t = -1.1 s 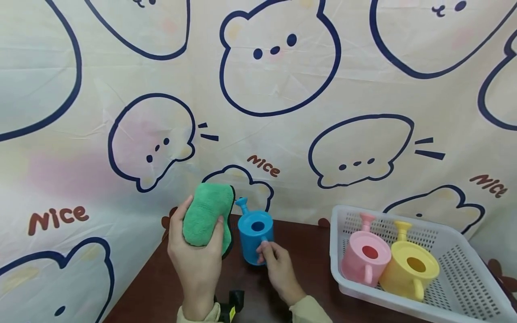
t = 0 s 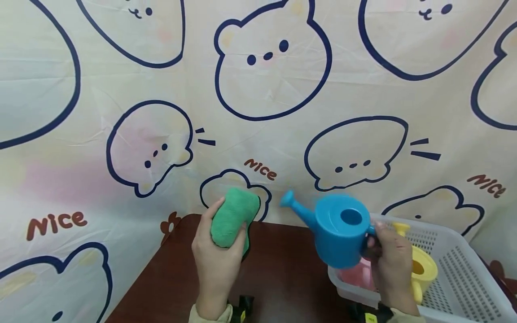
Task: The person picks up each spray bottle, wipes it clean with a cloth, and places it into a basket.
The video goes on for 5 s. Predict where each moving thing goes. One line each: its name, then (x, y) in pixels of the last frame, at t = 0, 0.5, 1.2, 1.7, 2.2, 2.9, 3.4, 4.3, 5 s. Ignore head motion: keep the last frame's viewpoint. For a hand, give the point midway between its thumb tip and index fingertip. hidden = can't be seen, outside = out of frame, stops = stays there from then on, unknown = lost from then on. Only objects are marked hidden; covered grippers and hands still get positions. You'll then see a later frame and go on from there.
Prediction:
green cloth: (234, 217) (249, 220) (262, 227) (263, 230) (266, 231) (261, 228) (262, 239) (269, 229) (277, 224)
blue watering can: (341, 230) (350, 242) (344, 246) (348, 244) (347, 243) (343, 253) (364, 256) (359, 235) (344, 235)
left hand: (229, 211) (243, 217) (259, 223) (263, 226) (265, 229) (259, 225) (264, 229) (266, 217) (273, 220)
right hand: (367, 231) (383, 244) (370, 242) (379, 246) (379, 248) (373, 253) (399, 254) (390, 247) (372, 251)

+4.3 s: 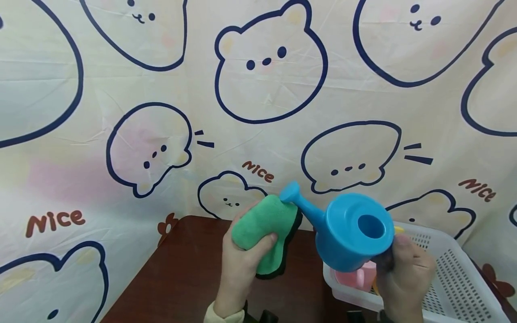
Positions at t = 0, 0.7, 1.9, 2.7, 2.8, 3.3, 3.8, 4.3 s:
green cloth: (266, 228) (274, 223) (286, 234) (304, 247) (302, 246) (291, 246) (273, 249) (261, 246)
blue watering can: (352, 231) (337, 231) (335, 236) (362, 231) (362, 231) (364, 243) (353, 260) (348, 265)
left hand: (263, 217) (270, 219) (289, 229) (305, 243) (303, 242) (295, 237) (279, 234) (270, 232)
right hand: (383, 246) (365, 250) (360, 258) (401, 254) (403, 254) (413, 249) (392, 240) (377, 231)

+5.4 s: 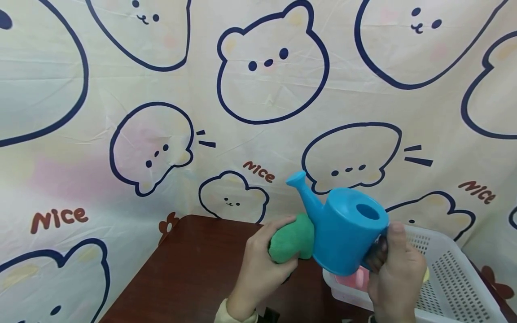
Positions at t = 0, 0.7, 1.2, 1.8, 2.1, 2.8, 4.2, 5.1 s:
green cloth: (292, 240) (282, 230) (290, 235) (308, 247) (312, 250) (311, 244) (301, 235) (329, 254)
blue watering can: (347, 231) (330, 233) (330, 233) (349, 225) (357, 221) (360, 212) (335, 207) (356, 205)
left hand: (293, 235) (282, 223) (289, 226) (317, 248) (321, 254) (309, 240) (298, 227) (327, 250)
right hand: (382, 239) (355, 240) (354, 240) (368, 237) (381, 237) (373, 246) (332, 240) (365, 235)

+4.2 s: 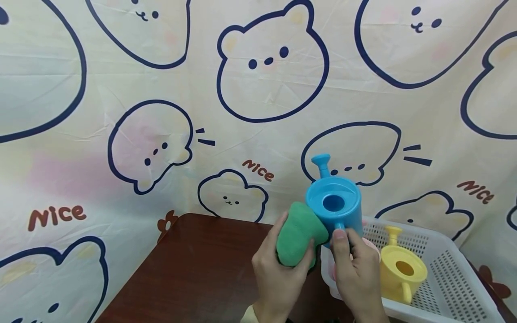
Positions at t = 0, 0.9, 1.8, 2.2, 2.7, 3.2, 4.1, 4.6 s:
green cloth: (300, 234) (328, 252) (305, 245) (294, 238) (276, 227) (292, 230) (310, 243) (303, 239)
blue watering can: (334, 206) (355, 204) (347, 209) (340, 210) (333, 210) (347, 207) (365, 204) (363, 208)
left hand: (297, 226) (326, 249) (300, 241) (291, 235) (273, 219) (289, 222) (309, 234) (299, 229)
right hand: (331, 239) (364, 234) (379, 234) (374, 234) (371, 232) (379, 237) (394, 239) (399, 241)

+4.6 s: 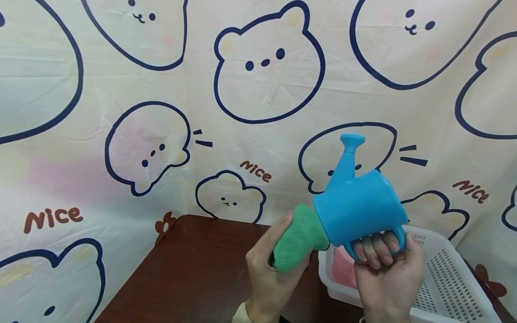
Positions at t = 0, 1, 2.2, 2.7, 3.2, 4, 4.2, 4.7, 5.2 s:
green cloth: (300, 239) (293, 233) (294, 237) (296, 238) (303, 245) (301, 244) (295, 240) (285, 234) (285, 234)
blue watering can: (359, 208) (338, 219) (325, 251) (317, 264) (326, 262) (326, 258) (321, 256) (328, 239) (336, 228)
left hand: (295, 229) (291, 226) (290, 231) (293, 233) (300, 241) (297, 240) (293, 235) (281, 229) (285, 229)
right hand: (395, 240) (355, 246) (323, 264) (319, 263) (326, 256) (325, 262) (324, 261) (341, 254) (364, 242)

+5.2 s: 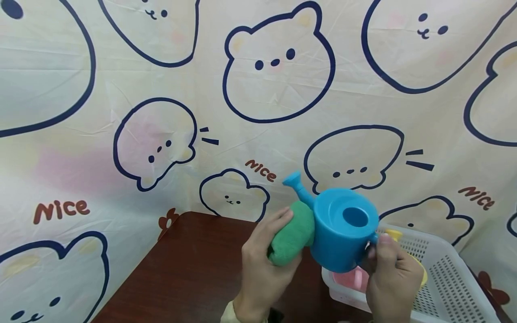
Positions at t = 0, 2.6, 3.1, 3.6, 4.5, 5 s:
green cloth: (292, 233) (270, 267) (279, 255) (289, 244) (298, 261) (281, 275)
blue watering can: (343, 229) hidden (363, 273) (320, 289) (298, 300) (337, 283)
left hand: (292, 228) (287, 258) (292, 251) (293, 244) (301, 266) (304, 274)

